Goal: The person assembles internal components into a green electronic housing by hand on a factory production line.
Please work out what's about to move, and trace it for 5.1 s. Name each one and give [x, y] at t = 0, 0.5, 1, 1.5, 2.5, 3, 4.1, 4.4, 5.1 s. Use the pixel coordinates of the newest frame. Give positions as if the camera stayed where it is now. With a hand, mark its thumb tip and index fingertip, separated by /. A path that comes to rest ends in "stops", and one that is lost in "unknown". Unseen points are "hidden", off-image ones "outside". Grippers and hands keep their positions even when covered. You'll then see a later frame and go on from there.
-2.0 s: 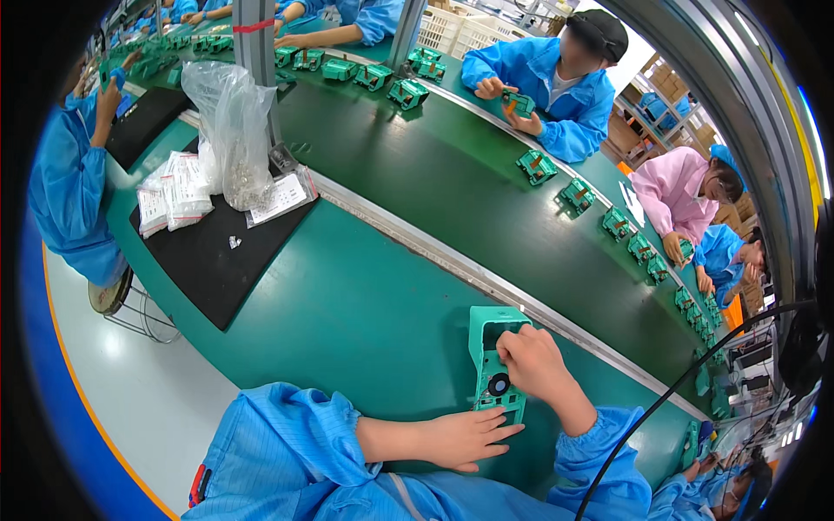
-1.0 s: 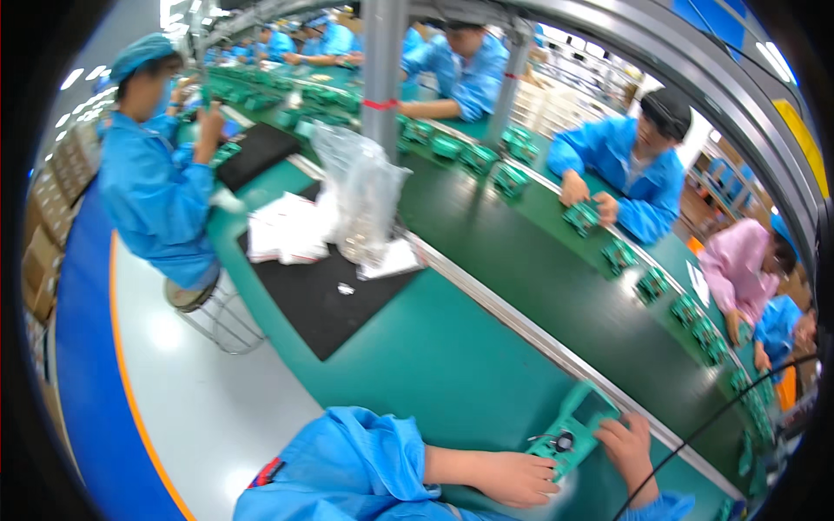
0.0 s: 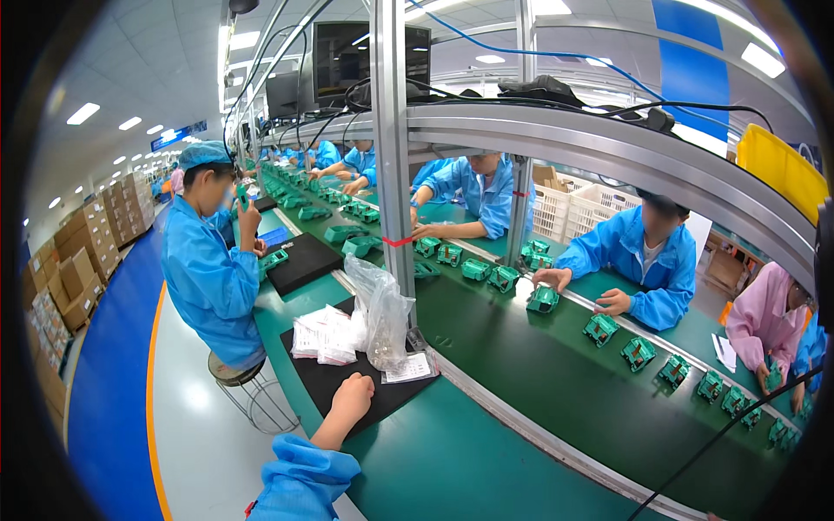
left hand: [370, 392]/[370, 393] [376, 392]/[373, 389] [550, 486]/[555, 486] [550, 489]/[552, 493] [549, 495]/[555, 497] [543, 490]/[549, 493] [542, 498]/[542, 501] stops
right hand: outside/[698, 507] outside/[479, 520] [552, 496]/[555, 490] [548, 497]/[548, 494] [558, 499]/[557, 496] [553, 499]/[550, 497] [552, 503]/[550, 503] stops

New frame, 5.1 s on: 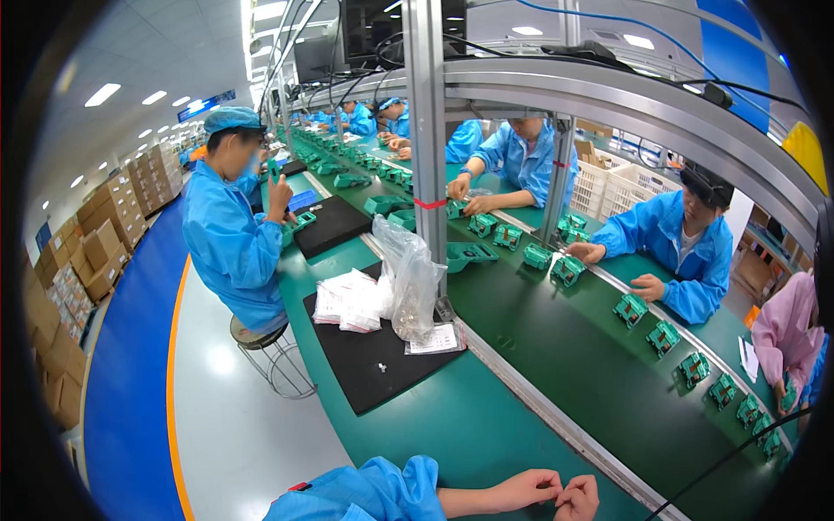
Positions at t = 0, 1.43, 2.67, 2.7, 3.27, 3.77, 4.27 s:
green plastic housing: [469, 255] [575, 332] [540, 501] [540, 502] [544, 499] outside hidden
left hand: [560, 493]/[553, 499] [525, 343]/[530, 339] outside outside outside [479, 470]/[494, 456] [382, 373]/[385, 364]
right hand: [567, 499]/[564, 503] [514, 519]/[515, 520] [572, 498]/[574, 487] [572, 499]/[574, 487] [590, 506]/[579, 498] unknown

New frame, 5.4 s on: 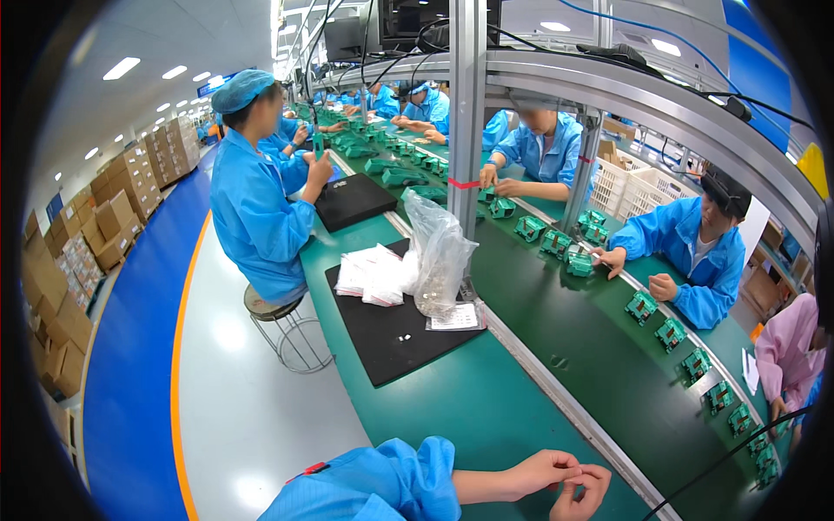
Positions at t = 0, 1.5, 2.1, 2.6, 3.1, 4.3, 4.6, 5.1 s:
green plastic housing: hidden hidden hidden [487, 221] [487, 221] [482, 226] [494, 233] [603, 412]
left hand: [575, 473]/[571, 480] [570, 474]/[566, 480] [568, 468]/[563, 477] [569, 477]/[561, 481] [567, 479]/[558, 480] [474, 249]/[468, 239] [491, 252]/[488, 250] [551, 427]/[566, 415]
right hand: [566, 480]/[571, 479] [576, 480]/[575, 483] [571, 481]/[571, 483] [574, 480]/[575, 488] [573, 482]/[573, 487] [547, 490]/[546, 491] [548, 490]/[545, 492] [637, 487]/[635, 506]

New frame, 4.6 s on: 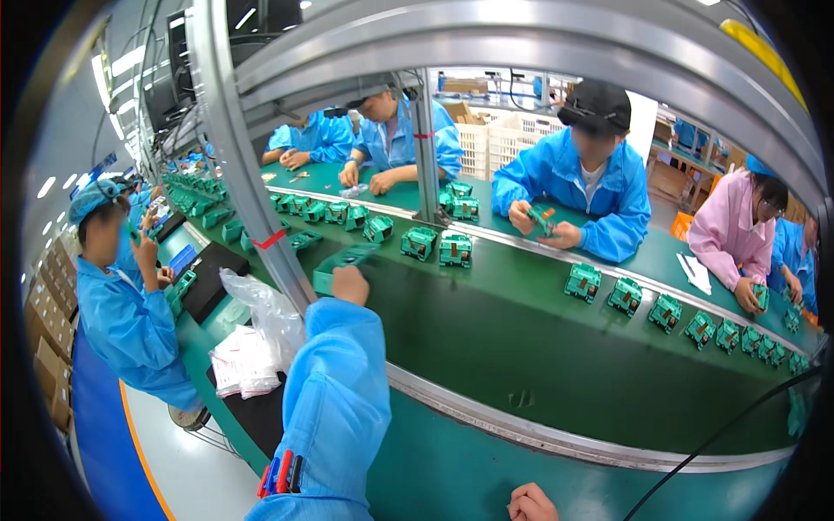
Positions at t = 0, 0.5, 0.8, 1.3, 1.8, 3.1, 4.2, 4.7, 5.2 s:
green plastic housing: [341, 266] [517, 485] outside [520, 506] [529, 498] hidden hidden hidden hidden
left hand: [357, 278]/[353, 276] [488, 457]/[498, 442] [492, 492]/[506, 491] outside outside [305, 413]/[299, 401] [496, 490]/[502, 484] [504, 495]/[507, 492] [505, 495]/[509, 489]
right hand: [522, 508]/[520, 513] [618, 478]/[625, 495] [576, 495]/[593, 501] [551, 493]/[544, 496] [554, 485]/[547, 485] [692, 484]/[702, 469] [506, 472]/[492, 478] [506, 479]/[493, 471] [516, 474]/[504, 475]

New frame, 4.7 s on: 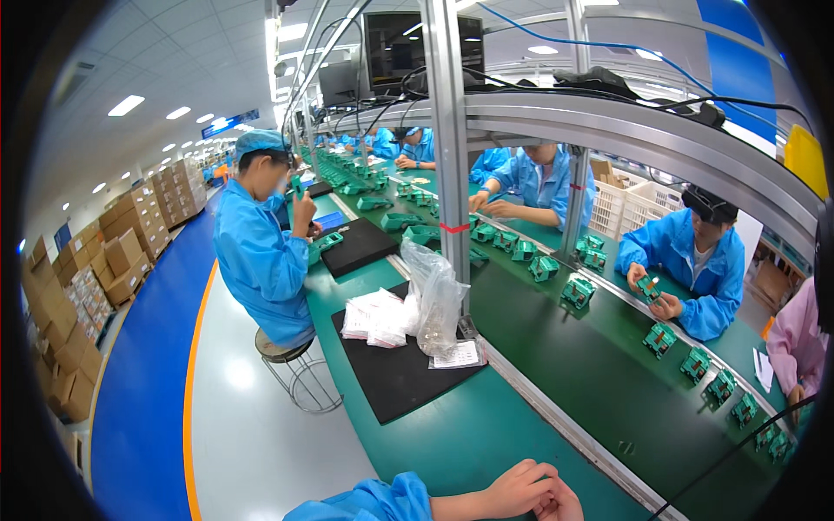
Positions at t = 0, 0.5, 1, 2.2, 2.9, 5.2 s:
small zip bag of white parts: [386, 320] [386, 320] [386, 323] [380, 359] [389, 359] [379, 362]
left hand: [551, 495]/[555, 492] [550, 497]/[557, 491] [400, 316]/[390, 290] [358, 369]/[363, 349] [387, 383]/[397, 346] [375, 378]/[385, 355]
right hand: [555, 486]/[547, 477] [564, 485]/[556, 482] [594, 466]/[591, 476] unknown

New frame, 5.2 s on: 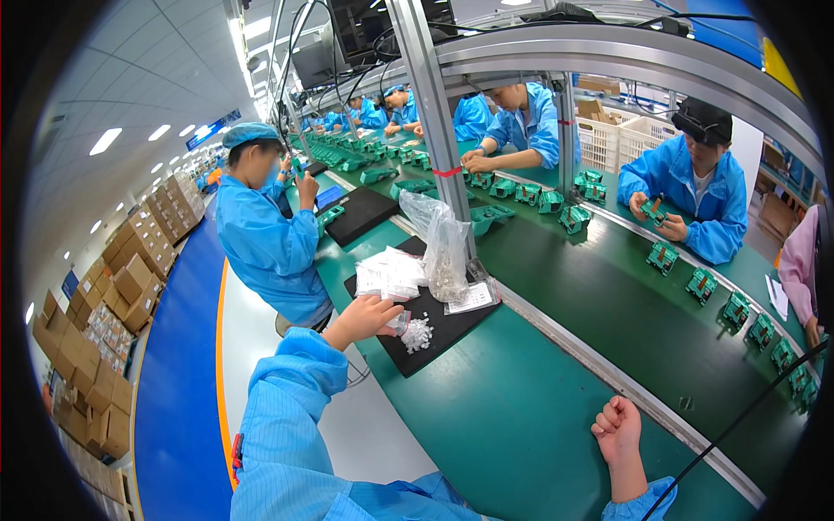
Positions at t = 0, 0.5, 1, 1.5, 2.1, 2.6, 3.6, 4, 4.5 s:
small zip bag of white parts: [396, 319] [396, 319] [396, 319] [395, 319] [377, 300] [409, 265] hidden hidden hidden
left hand: [394, 336]/[401, 310] [392, 334]/[398, 310] [391, 334]/[398, 309] [393, 332]/[396, 308] [388, 303]/[373, 287] [417, 263]/[409, 261] [423, 260]/[421, 264] [427, 255]/[412, 250] [417, 286]/[416, 273]

